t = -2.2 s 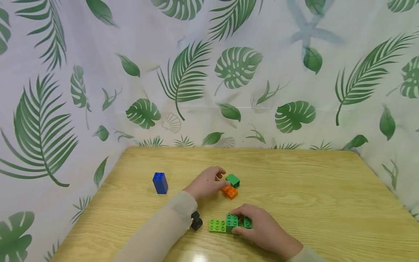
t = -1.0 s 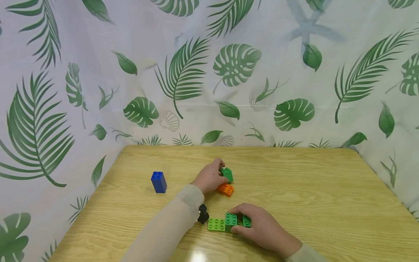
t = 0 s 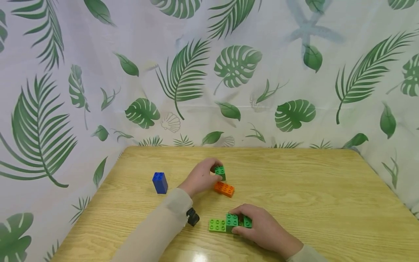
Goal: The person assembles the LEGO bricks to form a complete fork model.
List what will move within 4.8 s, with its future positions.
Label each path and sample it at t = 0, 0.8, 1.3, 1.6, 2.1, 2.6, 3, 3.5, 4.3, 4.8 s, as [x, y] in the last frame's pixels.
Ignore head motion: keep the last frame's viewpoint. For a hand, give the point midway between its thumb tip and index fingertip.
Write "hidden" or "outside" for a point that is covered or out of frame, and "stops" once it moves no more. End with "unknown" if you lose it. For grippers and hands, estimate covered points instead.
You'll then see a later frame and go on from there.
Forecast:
green square brick: [220, 172] [212, 192] [211, 205] [211, 211] [213, 219] stops
left hand: [228, 168] [221, 185] [220, 197] [221, 203] [222, 210] [224, 214] stops

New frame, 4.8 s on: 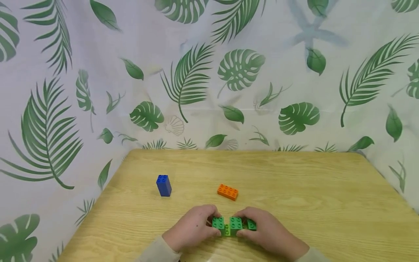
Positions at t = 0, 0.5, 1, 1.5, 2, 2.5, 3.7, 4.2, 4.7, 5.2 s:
green square brick: [218, 225] [218, 225] [218, 224] [218, 225] [218, 225] [218, 225] [220, 215] [219, 215] [215, 216] [216, 216]
flat orange brick: [228, 192] [228, 192] [228, 192] [228, 192] [228, 192] [228, 192] [229, 212] [233, 233] stops
left hand: [228, 218] [227, 218] [227, 218] [225, 200] [229, 182] [230, 182] [230, 204] [231, 217] [224, 194] [230, 211]

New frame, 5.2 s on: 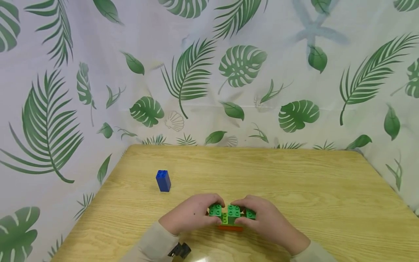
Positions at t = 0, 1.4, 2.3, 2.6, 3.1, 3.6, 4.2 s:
right hand: [236, 206] [232, 208] [241, 214] [240, 213] [238, 211] stops

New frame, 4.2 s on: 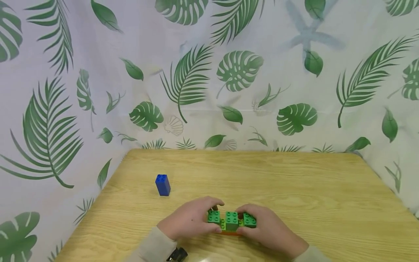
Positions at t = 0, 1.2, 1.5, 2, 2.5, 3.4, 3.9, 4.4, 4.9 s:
green square brick: [213, 218] [214, 219] [214, 219] [214, 220] [214, 220] [217, 209] [221, 202] [222, 199] [222, 198]
flat orange brick: [230, 233] [229, 233] [229, 233] [229, 233] [229, 234] [234, 227] [237, 221] [238, 219] [239, 218]
tall blue brick: [163, 185] [163, 185] [163, 184] [163, 184] [163, 185] [183, 194] [206, 207] [224, 222] [236, 227]
lime plate with two green bricks attached: [231, 222] [231, 222] [231, 222] [231, 222] [231, 223] [235, 214] [239, 208] [241, 206] [242, 205]
left hand: [228, 209] [178, 175] [173, 172] [174, 175] [174, 177] [193, 187] [215, 199] [234, 206] [245, 209]
right hand: [238, 213] [236, 212] [237, 212] [237, 213] [237, 213] [240, 205] [244, 200] [246, 198] [247, 196]

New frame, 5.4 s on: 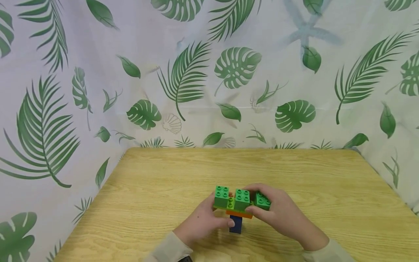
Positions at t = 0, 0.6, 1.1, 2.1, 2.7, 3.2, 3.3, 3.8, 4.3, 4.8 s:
green square brick: [221, 195] [219, 198] [219, 200] [219, 202] [219, 203] [219, 201] [219, 201] [218, 204] [218, 203] [214, 197]
left hand: [239, 199] [240, 192] [239, 195] [239, 197] [238, 198] [237, 197] [238, 198] [237, 199] [237, 198] [230, 191]

